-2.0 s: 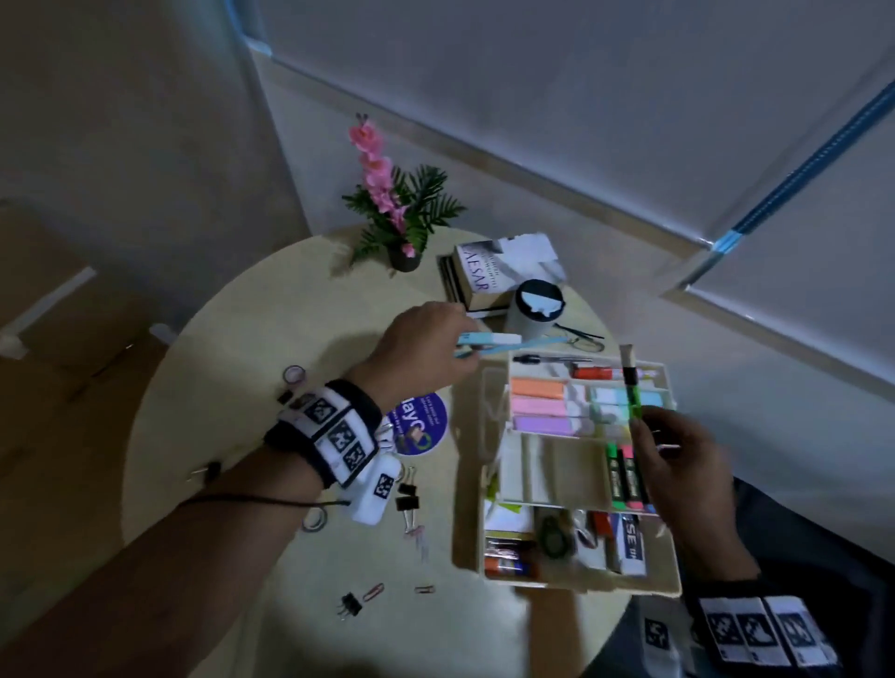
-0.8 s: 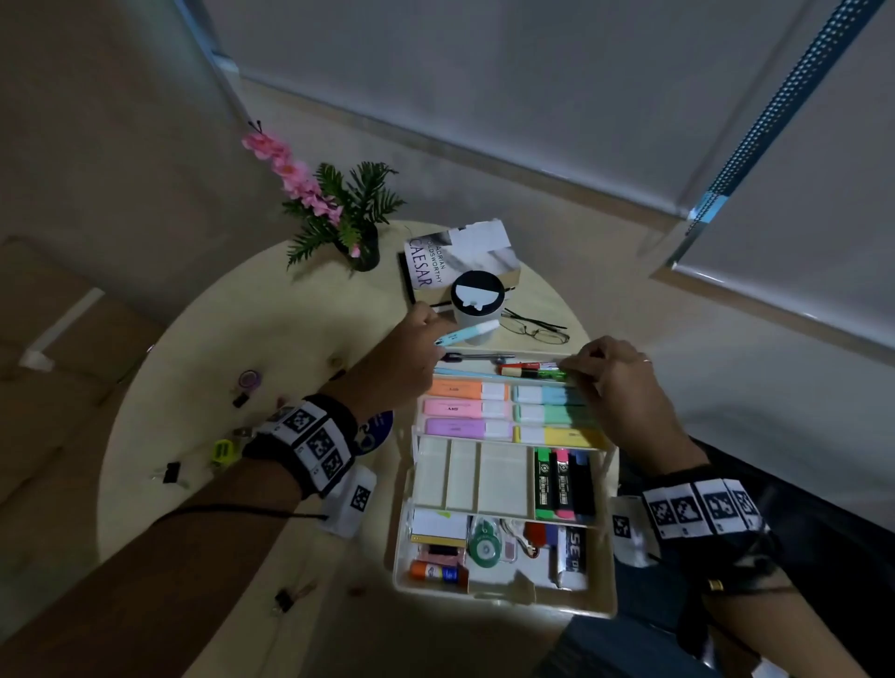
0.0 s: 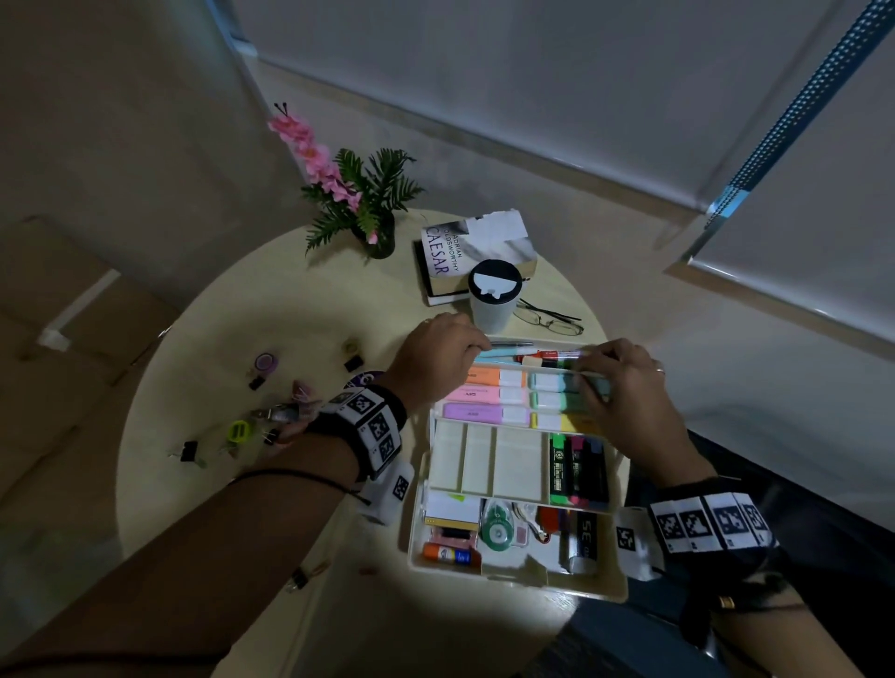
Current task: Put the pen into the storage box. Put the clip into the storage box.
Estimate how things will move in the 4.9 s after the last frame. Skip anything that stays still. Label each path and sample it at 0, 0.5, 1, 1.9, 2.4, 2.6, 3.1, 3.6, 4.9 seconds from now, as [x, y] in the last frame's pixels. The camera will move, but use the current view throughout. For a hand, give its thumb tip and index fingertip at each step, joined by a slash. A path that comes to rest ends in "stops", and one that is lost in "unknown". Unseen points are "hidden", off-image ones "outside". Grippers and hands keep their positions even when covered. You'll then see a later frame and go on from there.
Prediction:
small beige eraser: hidden hidden [239, 469] hidden hidden hidden [456, 476] hidden [534, 487]
left hand: [470, 348]/[482, 348] [319, 391]/[336, 393] [185, 508]/[196, 504] [257, 464]/[234, 474] [252, 452]/[241, 466] [277, 454]/[275, 463] [455, 475]/[457, 485] [496, 475]/[486, 491] [217, 538]/[222, 517]
right hand: [582, 383]/[576, 368] [426, 432]/[418, 427] [359, 450]/[352, 417] [338, 469]/[339, 462] [350, 495]/[340, 496] [380, 518]/[365, 507] [529, 490]/[525, 481] [547, 497]/[542, 497] [291, 493]/[288, 484]

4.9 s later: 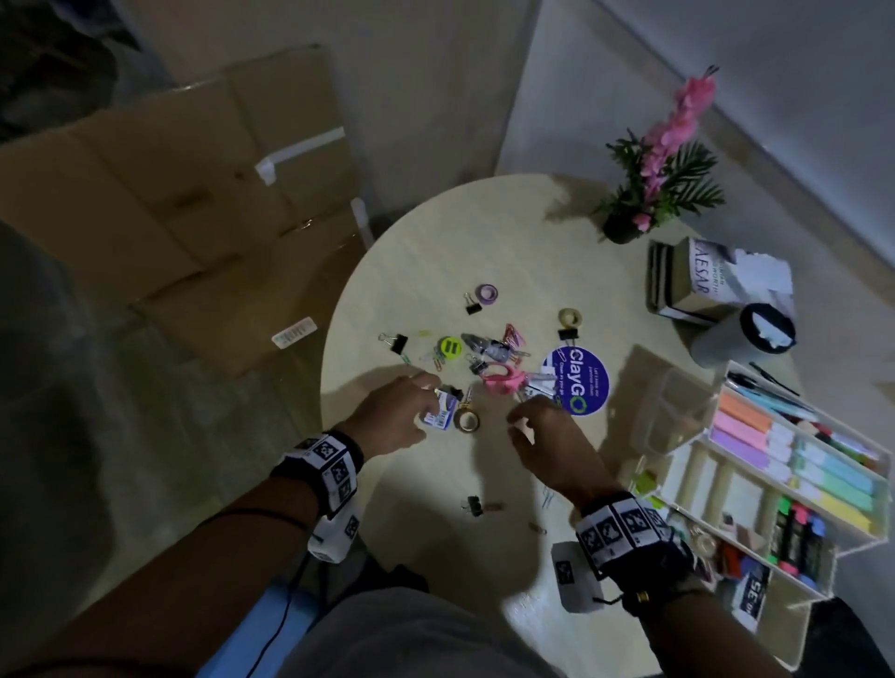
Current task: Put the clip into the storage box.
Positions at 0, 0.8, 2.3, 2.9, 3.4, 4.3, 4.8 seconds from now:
blue and white staple box: [441, 410] [432, 419] [464, 408] [756, 503] [763, 515] [752, 491] [745, 485]
lime green round sharpener: [450, 347] [450, 351] [547, 447] [750, 571] [805, 605] [795, 558] [751, 514]
left hand: [418, 437]/[428, 421] [412, 436]/[425, 416] [482, 431]/[463, 407] [769, 533]/[775, 512] [777, 532]/[768, 525] [744, 496]/[744, 503] [745, 526]/[732, 518]
right hand: [515, 433]/[510, 423] [462, 365]/[448, 344] [549, 461]/[548, 452] [750, 593]/[760, 578] [798, 621]/[812, 605] [794, 573]/[803, 559] [753, 535]/[753, 524]

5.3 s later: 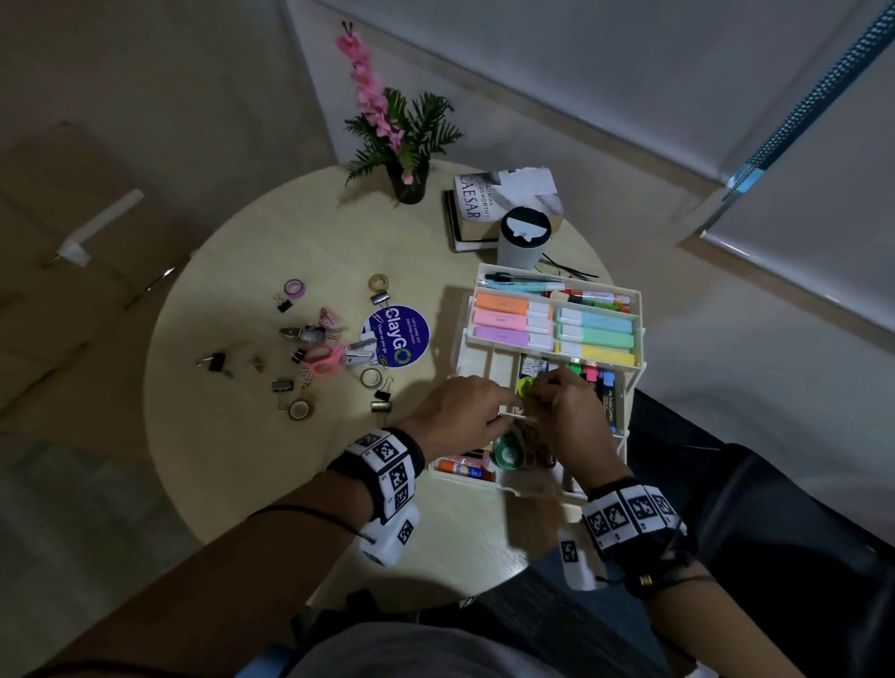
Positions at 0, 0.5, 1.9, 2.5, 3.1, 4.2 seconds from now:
small gray glue bottle: [306, 334] [306, 334] [320, 330] [401, 384] [454, 392] [558, 378]
small clear plastic case: [359, 355] [359, 355] hidden [362, 351] [371, 357] [466, 427]
left hand: [511, 411]/[521, 398] [390, 400]/[394, 397] [289, 382]/[299, 372] [353, 362]/[353, 351] [372, 360]/[362, 360] [477, 428]/[466, 432]
right hand: [531, 405]/[526, 402] [448, 386]/[441, 378] [309, 335]/[309, 329] [396, 387]/[403, 378] [456, 401]/[460, 388] [549, 385]/[562, 371]

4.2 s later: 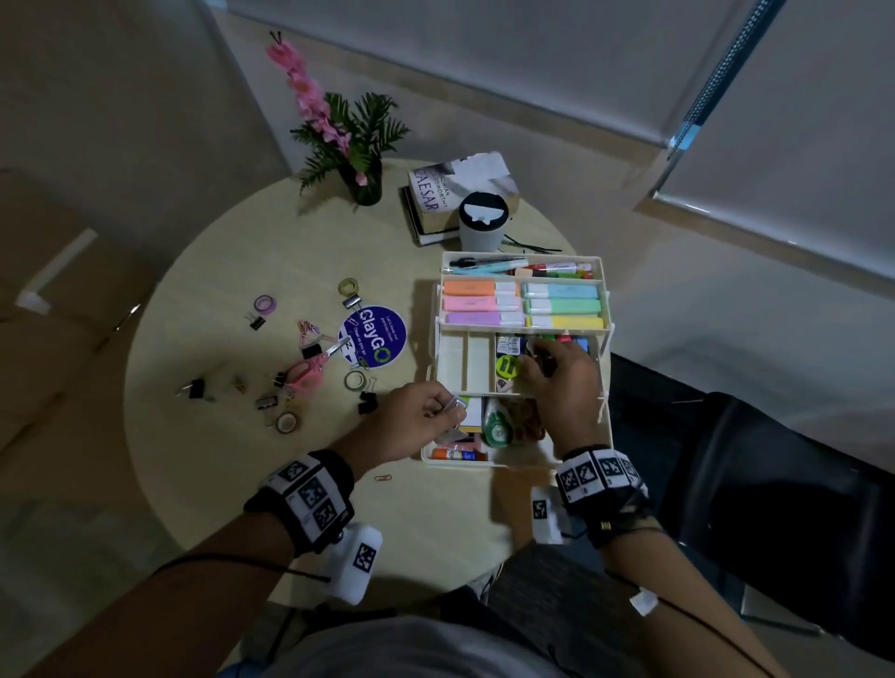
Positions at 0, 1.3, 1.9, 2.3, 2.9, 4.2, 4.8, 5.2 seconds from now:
small clear plastic case: [452, 412] [473, 421] [518, 447] [499, 448] [478, 451] hidden hidden hidden
white tape roll: [355, 379] [355, 379] [355, 379] [355, 379] [355, 379] [363, 387] [422, 353] [451, 352]
brown tape roll: [287, 422] [287, 422] [287, 422] [287, 422] [287, 422] [289, 433] [304, 387] [320, 420]
left hand: [462, 411]/[452, 417] [483, 420]/[473, 431] [511, 426]/[506, 451] [482, 437]/[489, 434] [463, 445]/[473, 444] [281, 445]/[287, 441] [309, 391]/[303, 396] [313, 431]/[314, 423]
right hand: [526, 360]/[537, 345] [541, 363]/[542, 358] [520, 450]/[524, 447] [523, 441]/[517, 448] [518, 447]/[514, 443] [355, 401]/[363, 390] [413, 370]/[410, 356] [449, 369]/[440, 379]

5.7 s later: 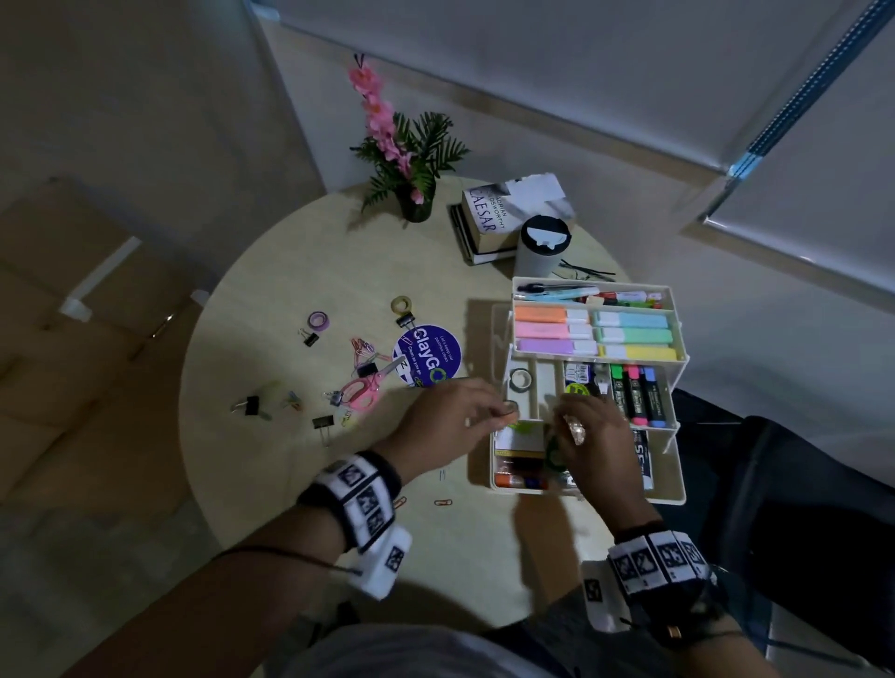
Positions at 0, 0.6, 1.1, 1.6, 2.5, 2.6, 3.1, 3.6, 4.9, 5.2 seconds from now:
brown tape roll: [509, 408] [523, 393] [523, 390] [523, 390] [523, 390] [523, 390] [523, 390] hidden hidden hidden
yellow tape roll: [400, 305] [400, 305] [400, 305] [404, 317] [412, 348] [451, 368] [526, 403] [521, 377] hidden hidden
purple tape roll: [317, 320] [317, 320] [317, 320] [317, 320] [329, 319] [339, 317] [438, 350] [500, 411] hidden hidden
left hand: [509, 420]/[509, 412] [524, 396]/[526, 389] [380, 408]/[382, 403] [287, 385]/[292, 377] [322, 330]/[327, 332] [333, 331]/[335, 331] [438, 358]/[434, 358] [500, 419]/[500, 419] [388, 433]/[390, 421] [356, 429]/[361, 415]
right hand: [563, 429]/[557, 414] [562, 444]/[555, 438] [427, 374]/[423, 373] [392, 319]/[392, 311] [416, 362]/[414, 353] [450, 389]/[445, 375] [532, 421]/[529, 413] [530, 399]/[522, 387] [530, 413]/[521, 392] [480, 428]/[471, 419]

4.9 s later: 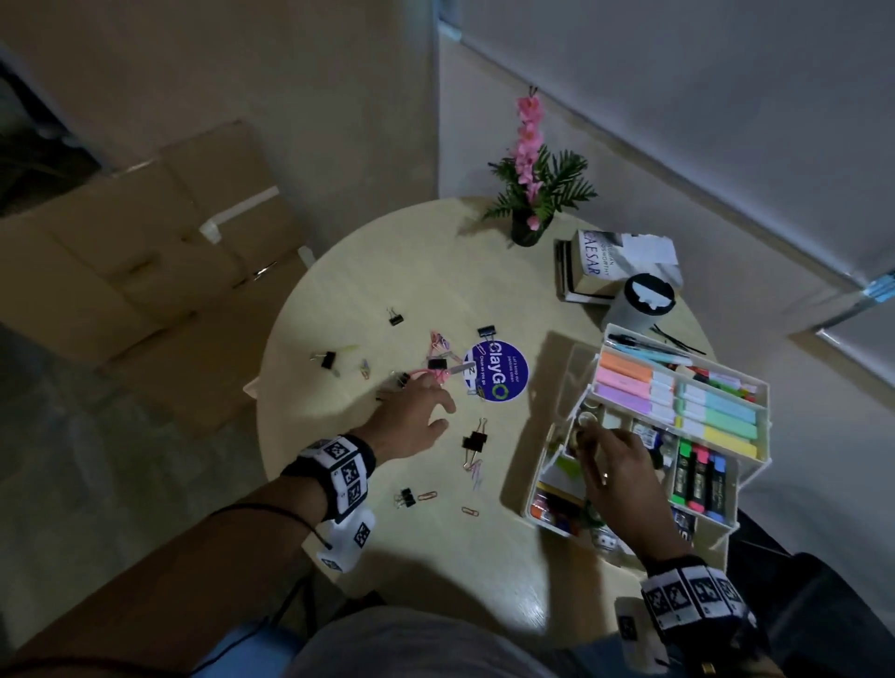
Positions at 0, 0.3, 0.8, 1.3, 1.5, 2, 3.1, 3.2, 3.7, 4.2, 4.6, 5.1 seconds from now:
black binder clip: hidden hidden [385, 397] [391, 400] [392, 404] [414, 423] [629, 529] [648, 541] [676, 556] [623, 496] [567, 479] [574, 502]
large black binder clip: [473, 445] [473, 445] [478, 437] [471, 431] [475, 437] [521, 484] [771, 608] [776, 615] [800, 632] [754, 580] [718, 559] [745, 564]
left hand: [444, 426]/[449, 416] [416, 412]/[423, 401] [382, 410]/[378, 390] [391, 399]/[382, 396] [384, 404]/[386, 401] [412, 427]/[416, 413] [651, 553]/[660, 539] [664, 561]/[671, 548] [681, 570]/[695, 552] [635, 507]/[634, 499] [576, 487]/[575, 484] [580, 507]/[581, 507]
right hand: [586, 456]/[584, 433] [535, 452]/[530, 440] [470, 440]/[488, 428] [464, 439]/[469, 433] [466, 443]/[470, 439] [507, 489]/[515, 481] [742, 592]/[753, 591] [746, 597]/[758, 597] [768, 609]/[782, 610] [722, 565]/[737, 563] [689, 547]/[702, 543] [717, 550]/[730, 549]

